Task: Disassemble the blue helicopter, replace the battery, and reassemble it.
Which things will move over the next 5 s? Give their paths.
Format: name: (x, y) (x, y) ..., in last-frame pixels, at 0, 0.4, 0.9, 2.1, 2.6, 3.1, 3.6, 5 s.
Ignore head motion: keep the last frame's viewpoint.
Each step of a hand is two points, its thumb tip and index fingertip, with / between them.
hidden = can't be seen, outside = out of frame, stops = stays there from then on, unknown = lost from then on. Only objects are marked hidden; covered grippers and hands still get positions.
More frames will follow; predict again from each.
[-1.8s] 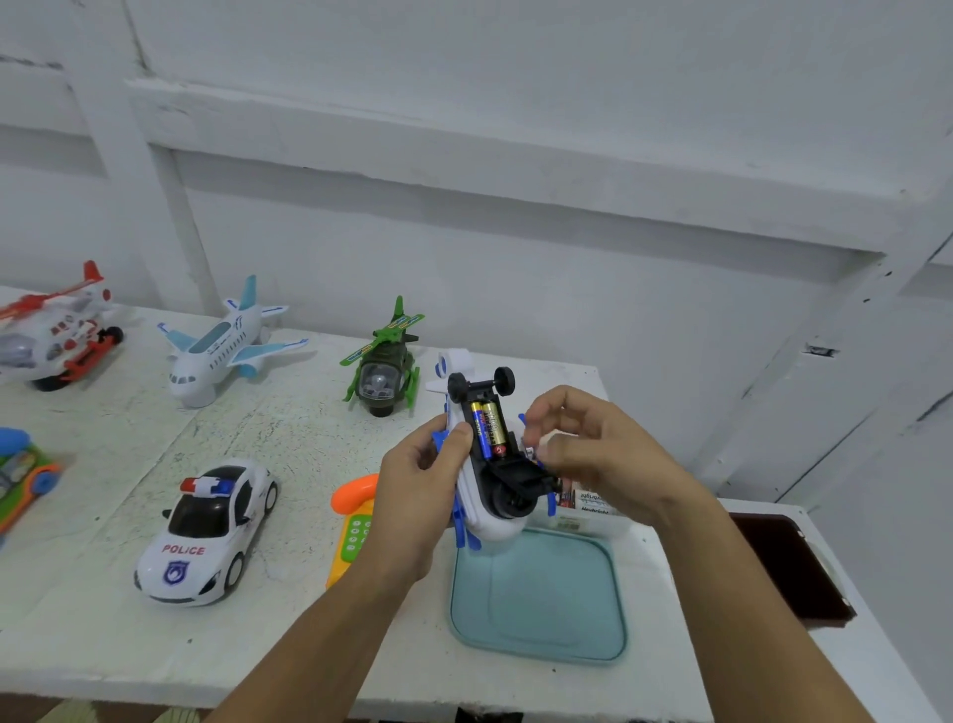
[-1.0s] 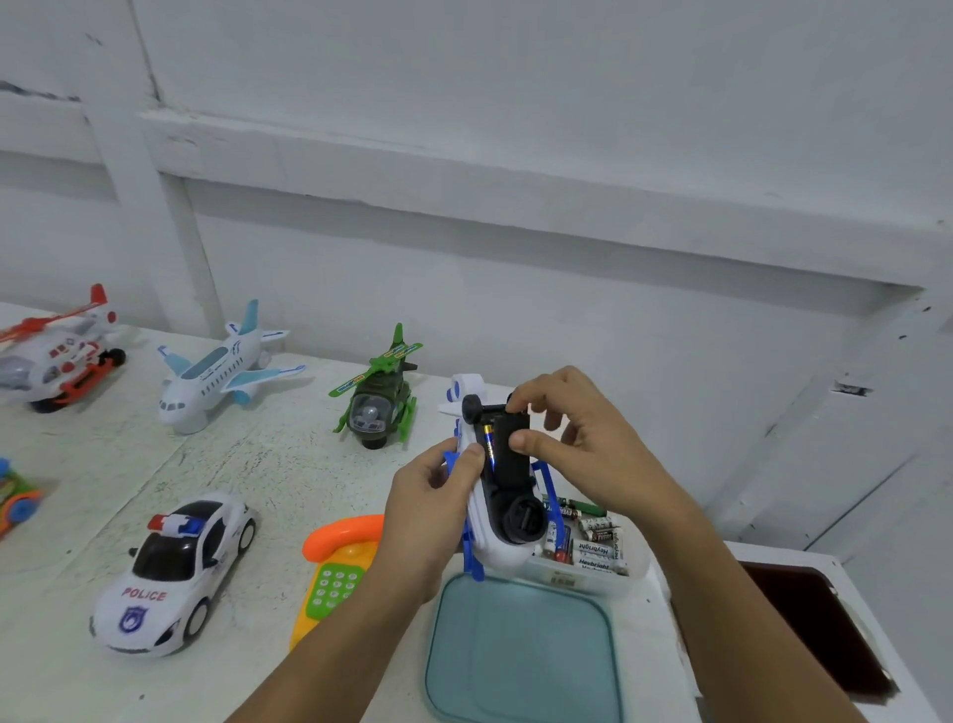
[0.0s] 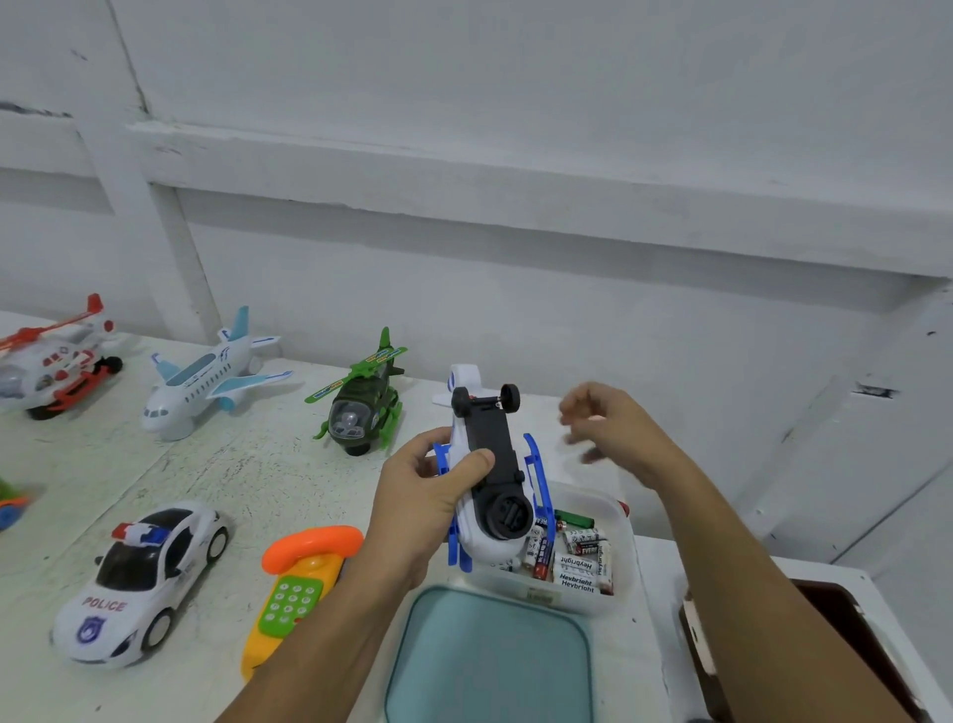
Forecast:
blue and white toy helicopter: (487, 474) (484, 475) (488, 479) (479, 486) (483, 487) (487, 480) (497, 478) (486, 502)
black battery cover: (490, 444) (485, 445) (488, 450) (481, 458) (485, 459) (488, 450) (497, 449) (488, 473)
red-handled screwdriver: hidden hidden (624, 363) (547, 367) (533, 365) (531, 355) (536, 350) (631, 670)
left hand: (488, 450)/(468, 428) (482, 452)/(464, 432) (485, 462)/(471, 442) (481, 470)/(458, 446) (483, 474)/(465, 446) (487, 462)/(469, 440) (496, 460)/(478, 440) (486, 476)/(459, 460)
right hand: (570, 431)/(562, 413) (622, 513)/(605, 502) (654, 325)/(649, 319) (559, 337)/(562, 300) (563, 333)/(556, 311) (547, 323)/(564, 311) (530, 337)/(570, 314) (630, 657)/(629, 616)

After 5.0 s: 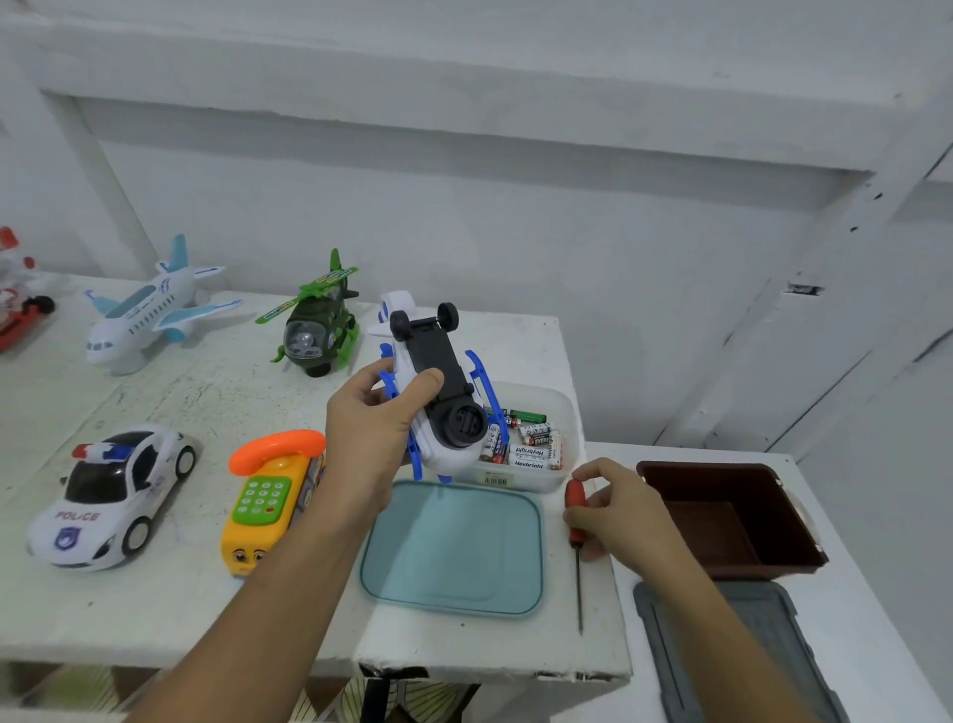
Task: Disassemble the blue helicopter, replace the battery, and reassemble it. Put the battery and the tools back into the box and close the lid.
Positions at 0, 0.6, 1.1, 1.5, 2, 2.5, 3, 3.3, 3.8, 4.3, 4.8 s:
blue and white toy helicopter: (433, 388) (378, 338) (406, 312) (426, 278) (453, 249) (473, 265) (468, 319) (465, 329) stops
black battery cover: (435, 362) (373, 308) (403, 283) (433, 252) hidden hidden hidden hidden hidden hidden hidden
red-handled screwdriver: (576, 531) (472, 411) (476, 432) stops
left hand: (433, 365)/(406, 352) (371, 317)/(350, 309) (397, 285)/(381, 276) (389, 229)/(414, 252) (421, 257)/(398, 193) (436, 240)/(454, 239) (464, 298)/(459, 296) (467, 304)/(455, 302) (441, 288)/(418, 282) (411, 521)/(393, 472) (399, 551)/(361, 496)
right hand: (573, 517)/(572, 486) (471, 410)/(466, 395) (489, 351)/(486, 346) (421, 275)/(441, 238) (450, 261)/(479, 245) (491, 265)/(473, 257) (489, 316)/(472, 314) (483, 318)/(466, 318) (514, 312)/(522, 305) (536, 502)/(536, 504) (554, 537)/(559, 510)

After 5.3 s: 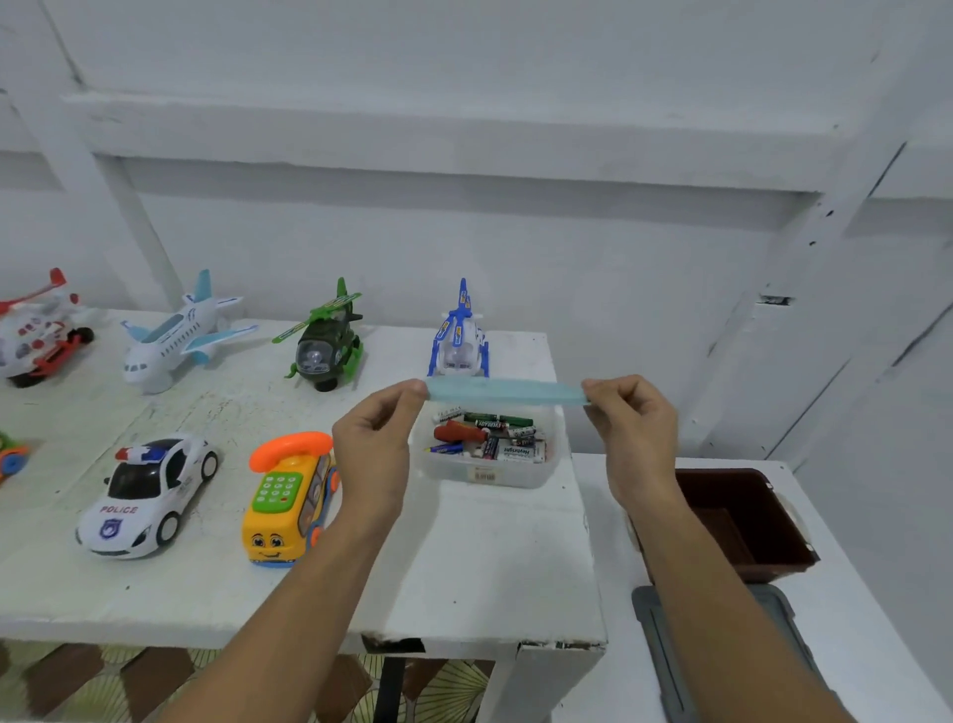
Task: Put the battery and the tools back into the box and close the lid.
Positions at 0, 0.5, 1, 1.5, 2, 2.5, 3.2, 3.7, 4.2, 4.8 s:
teal container lid: (505, 392) (483, 401) (483, 402) (481, 412) (486, 418) (486, 423) (487, 426) (506, 428) (729, 424) (716, 519)
clear plastic battery container: (488, 444) (488, 444) (488, 444) (488, 444) (488, 444) (486, 478) (485, 478) (501, 479) (713, 472) hidden
left hand: (416, 386)/(419, 378) (422, 430)/(418, 414) (416, 433)/(414, 422) (417, 447)/(412, 426) (418, 440)/(415, 409) (429, 393)/(426, 403) (429, 393)/(425, 407) (467, 438)/(450, 420) (694, 434)/(657, 411) (699, 530)/(673, 511)
right hand: (586, 384)/(596, 397) (548, 436)/(559, 438) (538, 442)/(545, 412) (540, 450)/(544, 414) (550, 423)/(547, 416) (540, 403)/(540, 417) (538, 398)/(538, 415) (554, 426)/(552, 421) (757, 425)/(756, 417) (742, 523)/(734, 514)

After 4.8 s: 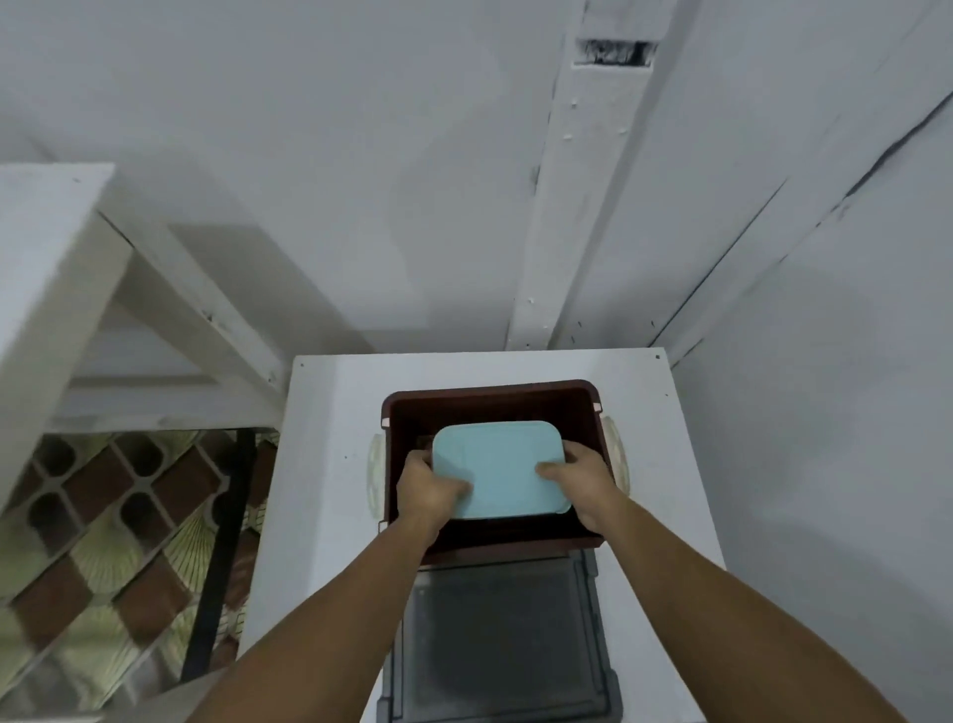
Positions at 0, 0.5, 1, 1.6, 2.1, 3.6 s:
gray storage box lid: (497, 644) (497, 644) (496, 639) (486, 647) (504, 457) (499, 468)
left hand: (467, 488)/(438, 460) (455, 469)/(427, 437) (414, 643)/(390, 613) (381, 664)/(335, 631) (418, 447)/(383, 422) (411, 480)/(388, 452)
right hand: (538, 471)/(539, 452) (542, 455)/(556, 434) (572, 624)/(600, 591) (593, 625)/(617, 609) (589, 433)/(610, 421) (585, 470)/(600, 433)

